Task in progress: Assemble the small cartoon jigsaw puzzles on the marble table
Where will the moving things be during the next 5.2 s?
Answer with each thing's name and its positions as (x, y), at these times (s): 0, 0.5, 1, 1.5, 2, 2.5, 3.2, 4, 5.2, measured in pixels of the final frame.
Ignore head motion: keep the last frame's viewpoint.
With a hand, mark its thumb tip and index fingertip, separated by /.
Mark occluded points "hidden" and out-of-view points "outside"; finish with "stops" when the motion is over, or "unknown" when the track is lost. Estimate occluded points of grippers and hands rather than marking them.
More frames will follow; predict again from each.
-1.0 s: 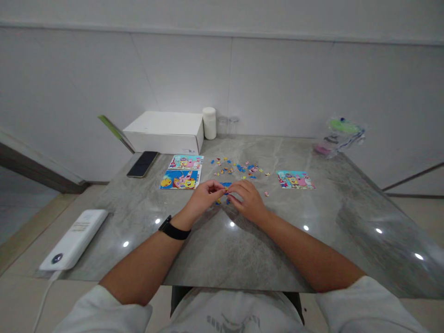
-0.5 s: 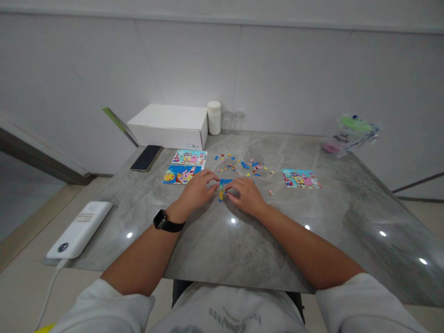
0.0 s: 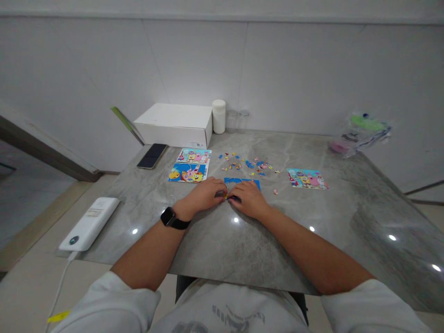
left hand: (224, 198)/(227, 196) (224, 198)/(228, 198) (225, 199)/(229, 199) (225, 199)/(228, 199) (224, 199)/(228, 199) (225, 198)/(228, 198) (234, 199)/(235, 194) (235, 199)/(238, 195) (223, 184)/(230, 181)
right hand: (229, 201)/(229, 199) (232, 198)/(230, 196) (241, 193)/(238, 192) (236, 199)/(234, 198) (250, 182)/(246, 179) (260, 174)/(255, 172) (250, 199)/(249, 198) (249, 201)/(247, 199) (273, 171)/(265, 170)

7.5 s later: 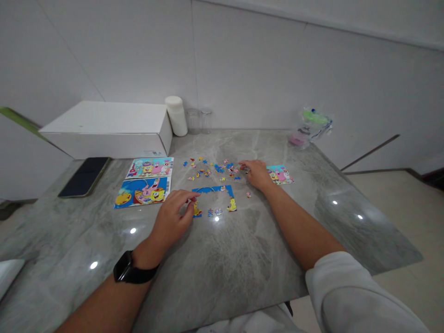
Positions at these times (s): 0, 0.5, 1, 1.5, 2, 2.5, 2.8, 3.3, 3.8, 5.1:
left hand: (192, 202)/(199, 197) (191, 201)/(199, 197) (192, 203)/(200, 199) (187, 197)/(194, 194) (200, 178)/(205, 175) (209, 167)/(212, 164) (220, 170)/(220, 168) (214, 167)/(217, 165) (213, 167)/(215, 165) (215, 173)/(215, 170)
right hand: (251, 172)/(239, 163) (257, 169)/(248, 156) (249, 169)/(240, 164) (239, 169)/(233, 165) (234, 170)/(228, 165) (229, 175)/(222, 169) (229, 175)/(222, 172) (232, 176)/(224, 173) (229, 174)/(223, 167) (229, 172)/(225, 168)

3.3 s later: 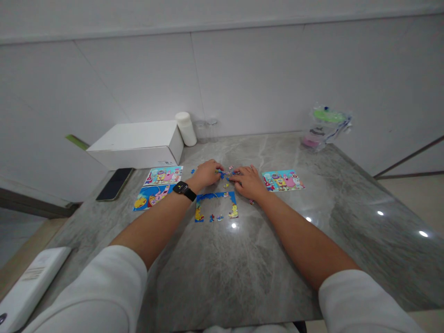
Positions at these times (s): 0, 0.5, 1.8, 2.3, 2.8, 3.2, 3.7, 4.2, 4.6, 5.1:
blue puzzle piece: (223, 175) (222, 175) (222, 176) (220, 179) (205, 195) (205, 200) (204, 208) (207, 214) (204, 218) (206, 219)
left hand: (219, 174)/(222, 171) (219, 174)/(221, 172) (220, 179)/(221, 177) (217, 182)/(221, 182) (205, 198)/(204, 195) (204, 204)/(203, 206) (201, 208)/(201, 212) (192, 207)/(197, 202) (199, 220)/(201, 218) (201, 221)/(204, 221)
right hand: (236, 182)/(229, 179) (233, 181)/(228, 174) (233, 179)/(229, 174) (234, 178)/(228, 174) (210, 198)/(210, 193) (205, 203)/(208, 198) (208, 211)/(203, 204) (209, 216)/(205, 213) (208, 220)/(206, 220) (213, 218)/(211, 215)

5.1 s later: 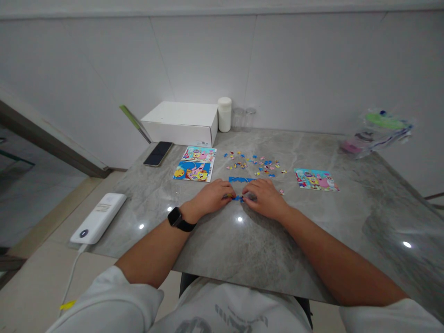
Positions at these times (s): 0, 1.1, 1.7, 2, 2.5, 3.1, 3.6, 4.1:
left hand: (232, 199)/(235, 199) (232, 199)/(235, 201) (232, 199)/(235, 201) (235, 201)/(238, 201) (238, 202)/(244, 201) (237, 199)/(241, 198) (229, 187)/(230, 187) (229, 188)/(231, 186)
right hand: (244, 199)/(242, 195) (242, 201)/(239, 201) (253, 182)/(250, 183) (268, 183)/(265, 182) (252, 204)/(249, 201) (296, 176)/(291, 175) (283, 191)/(281, 190) (280, 194)/(279, 192)

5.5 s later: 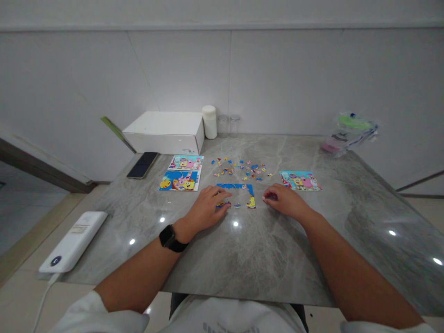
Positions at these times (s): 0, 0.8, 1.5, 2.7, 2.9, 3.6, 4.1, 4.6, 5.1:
red and pink puzzle piece: hidden hidden hidden hidden hidden hidden (218, 159) (219, 160) (232, 167)
left hand: (229, 205)/(233, 197) (204, 160)/(207, 155) (216, 165)/(221, 164) (221, 171)/(232, 172) (220, 172)/(230, 176) (208, 163)/(214, 154) (215, 159)/(218, 155) (219, 160)/(219, 158) (233, 167)/(229, 167)
right hand: (266, 199)/(265, 199) (265, 186)/(263, 190) (265, 185)/(263, 189) (249, 165)/(243, 163) (256, 162)/(249, 159) (264, 161)/(257, 158) (261, 156)/(257, 156) (263, 151)/(259, 152) (242, 169)/(237, 169)

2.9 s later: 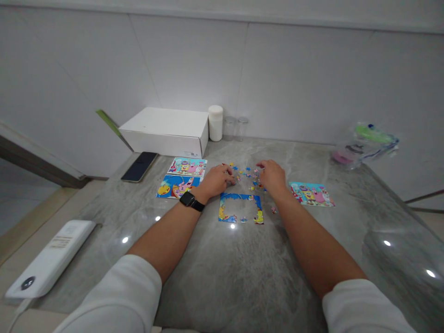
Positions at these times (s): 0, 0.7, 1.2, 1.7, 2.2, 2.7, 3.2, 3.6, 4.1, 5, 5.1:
red and pink puzzle piece: hidden hidden (222, 165) (223, 166) (242, 180) (240, 204) (242, 205) (246, 206) (244, 211) stops
left hand: (225, 180)/(235, 184) (212, 169)/(219, 159) (219, 164)/(222, 160) (224, 166)/(223, 164) (244, 181)/(238, 178) (241, 205)/(236, 201) (243, 207)/(240, 207) (240, 205)/(235, 207) (233, 210)/(235, 209) (233, 216)/(236, 214) (234, 217)/(236, 214)
right hand: (264, 171)/(257, 166) (274, 170)/(265, 166) (270, 165)/(265, 164) (274, 161)/(268, 160) (253, 182)/(246, 180) (241, 208)/(241, 207) (246, 204)/(245, 208) (246, 209)/(244, 208) (247, 209)/(242, 207) (246, 212)/(239, 211) (246, 212)/(240, 212)

